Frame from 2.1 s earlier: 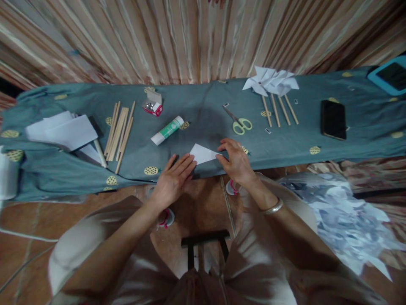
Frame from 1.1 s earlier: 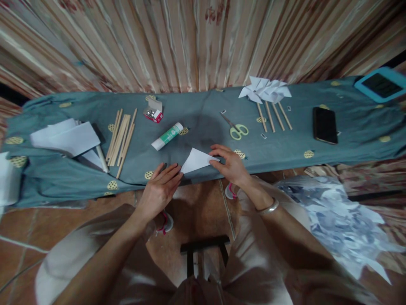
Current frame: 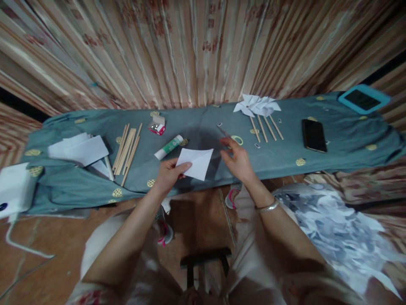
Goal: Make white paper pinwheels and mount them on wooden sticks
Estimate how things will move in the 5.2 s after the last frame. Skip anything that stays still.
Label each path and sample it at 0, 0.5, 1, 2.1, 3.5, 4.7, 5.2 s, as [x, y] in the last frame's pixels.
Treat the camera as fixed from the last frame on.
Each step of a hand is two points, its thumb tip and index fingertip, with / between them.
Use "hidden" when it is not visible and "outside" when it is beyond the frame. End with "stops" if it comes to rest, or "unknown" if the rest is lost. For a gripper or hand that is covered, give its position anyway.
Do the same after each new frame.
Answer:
white paper square: [195, 163] [188, 154] [174, 144] [176, 141] [179, 143] [180, 144] [176, 141]
scissors with light green handles: [232, 138] [229, 141] [216, 150] [197, 168] [197, 169] [198, 168] [201, 167]
left hand: [194, 164]/[189, 166] [187, 156]/[183, 153] [173, 147]/[171, 146] [172, 143]/[172, 144] [176, 146]/[176, 145] [179, 147]/[177, 147] [175, 144]/[174, 145]
right hand: [223, 152]/[217, 142] [231, 143]/[229, 139] [214, 154]/[217, 149] [194, 176]/[189, 173] [193, 178]/[190, 173] [193, 178]/[192, 174] [199, 175]/[197, 174]

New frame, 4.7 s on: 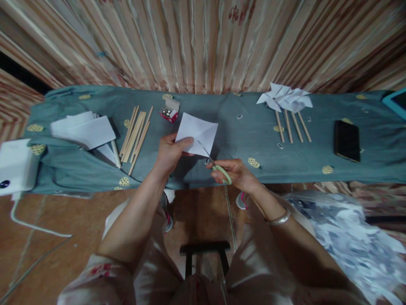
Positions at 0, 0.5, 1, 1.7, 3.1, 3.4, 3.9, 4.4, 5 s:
white paper square: [197, 135] [192, 131] [211, 148] [228, 137] [211, 130] [205, 134] [197, 129] [192, 125] [193, 126]
scissors with light green handles: [215, 165] [219, 164] [247, 135] [261, 132] [234, 136] [230, 139] [223, 150] [211, 166] [212, 165]
left hand: [195, 139]/[192, 138] [191, 135]/[188, 135] [209, 150]/[205, 149] [203, 143]/[200, 146] [205, 136]/[212, 140] [216, 144]/[210, 141] [203, 137]/[198, 136] [197, 131]/[192, 130] [199, 131]/[193, 133]
right hand: [210, 176]/[207, 170] [218, 174]/[213, 171] [232, 142]/[234, 136] [245, 137]/[251, 131] [219, 141]/[226, 135] [216, 143]/[222, 138] [215, 149]/[213, 152] [203, 175]/[204, 174] [203, 174]/[204, 173]

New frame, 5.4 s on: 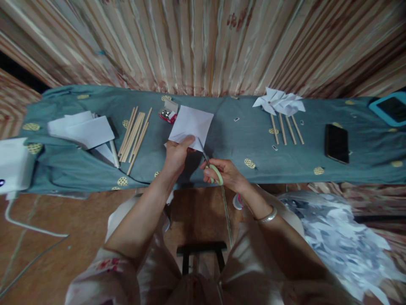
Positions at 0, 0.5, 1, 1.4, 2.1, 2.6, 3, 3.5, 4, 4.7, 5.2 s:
white paper square: [192, 128] [191, 128] [193, 129] [195, 131] [196, 132] [195, 132] [189, 126] [196, 129] [219, 155] [226, 141] [214, 141]
scissors with light green handles: [210, 164] [209, 165] [210, 164] [210, 163] [211, 162] [211, 163] [212, 165] [235, 146] [243, 136] [255, 131] [242, 135]
left hand: [196, 136]/[192, 137] [196, 137]/[192, 137] [198, 139]/[195, 138] [200, 140]/[196, 141] [200, 141]/[197, 142] [200, 141]/[198, 140] [194, 136]/[190, 137] [200, 138]/[195, 136] [216, 161]/[215, 159] [207, 149]/[206, 154] [212, 141]/[214, 140]
right hand: [201, 173]/[203, 173] [200, 175]/[203, 172] [200, 174]/[203, 171] [200, 172]/[202, 169] [200, 172]/[203, 169] [200, 172]/[203, 168] [204, 176]/[207, 173] [228, 146]/[226, 149] [227, 141]/[232, 136] [239, 134]/[245, 132] [227, 135]/[232, 135]

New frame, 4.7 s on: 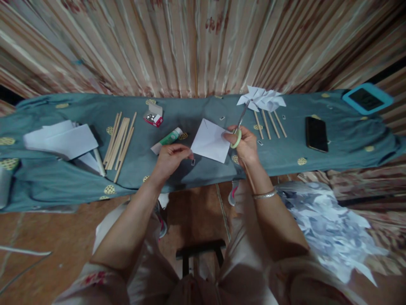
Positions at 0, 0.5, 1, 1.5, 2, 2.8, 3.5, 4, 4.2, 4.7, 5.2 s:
white paper square: [212, 141] [199, 141] [176, 134] [175, 132] [175, 133] [174, 132] [179, 135] stops
scissors with light green handles: [238, 129] [226, 134] [205, 155] [198, 165] stops
left hand: [193, 150]/[193, 156] [196, 142]/[199, 141] [171, 132]/[176, 128] [169, 129]/[175, 127] [169, 131]/[175, 126] [168, 132]/[175, 127] [173, 134]/[180, 130] [174, 135]/[181, 131] [174, 136]/[181, 130] [174, 134]/[179, 129] [171, 133]/[176, 128]
right hand: [222, 133]/[229, 130] [211, 135]/[217, 134] [197, 154]/[197, 158] [189, 172]/[192, 174] [189, 172]/[192, 174] [189, 176]/[191, 174] [188, 174]/[191, 172] [188, 174]/[191, 171] [188, 174]/[191, 171] [187, 174]/[191, 171] [187, 179]/[192, 174]

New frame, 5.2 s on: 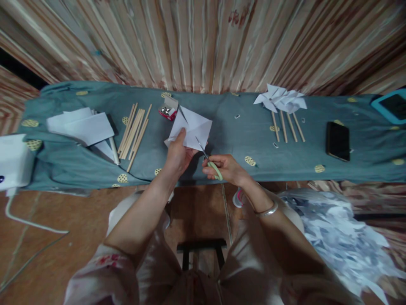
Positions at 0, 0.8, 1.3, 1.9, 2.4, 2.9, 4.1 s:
white paper square: [191, 129] [185, 127] [205, 144] [208, 143] [203, 133] [195, 130] [194, 127]
scissors with light green handles: [210, 162] [224, 155] [236, 142] [234, 143] [225, 141] [222, 148] [211, 163]
left hand: [186, 127]/[190, 122] [179, 125]/[182, 119] [201, 140]/[204, 136] [193, 128]/[208, 134] [212, 136]/[210, 139] [187, 129]/[190, 123] [185, 125]/[191, 120]
right hand: [200, 174]/[204, 170] [214, 164]/[216, 162] [225, 140]/[226, 145] [220, 147]/[223, 143] [214, 144]/[216, 140] [208, 150]/[210, 150] [202, 167]/[203, 171]

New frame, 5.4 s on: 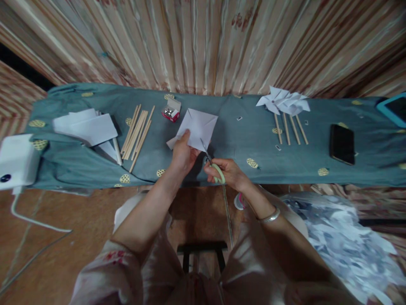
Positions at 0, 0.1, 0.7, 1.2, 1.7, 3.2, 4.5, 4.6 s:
white paper square: [197, 130] [199, 131] [201, 131] [201, 132] [201, 131] [195, 130] [214, 146] [215, 145]
scissors with light green handles: [213, 164] [213, 164] [213, 163] [213, 163] [212, 163] [212, 167] [246, 141] [247, 140]
left hand: [189, 129]/[195, 124] [190, 130]/[197, 125] [192, 132]/[200, 128] [192, 132]/[199, 128] [192, 132]/[199, 128] [187, 129]/[191, 122] [216, 151]/[215, 147] [217, 151]/[214, 147]
right hand: [202, 171]/[205, 173] [202, 170]/[206, 172] [202, 170]/[206, 171] [201, 170]/[206, 171] [201, 170]/[206, 171] [202, 177]/[206, 173] [248, 149]/[252, 140] [247, 147]/[254, 138]

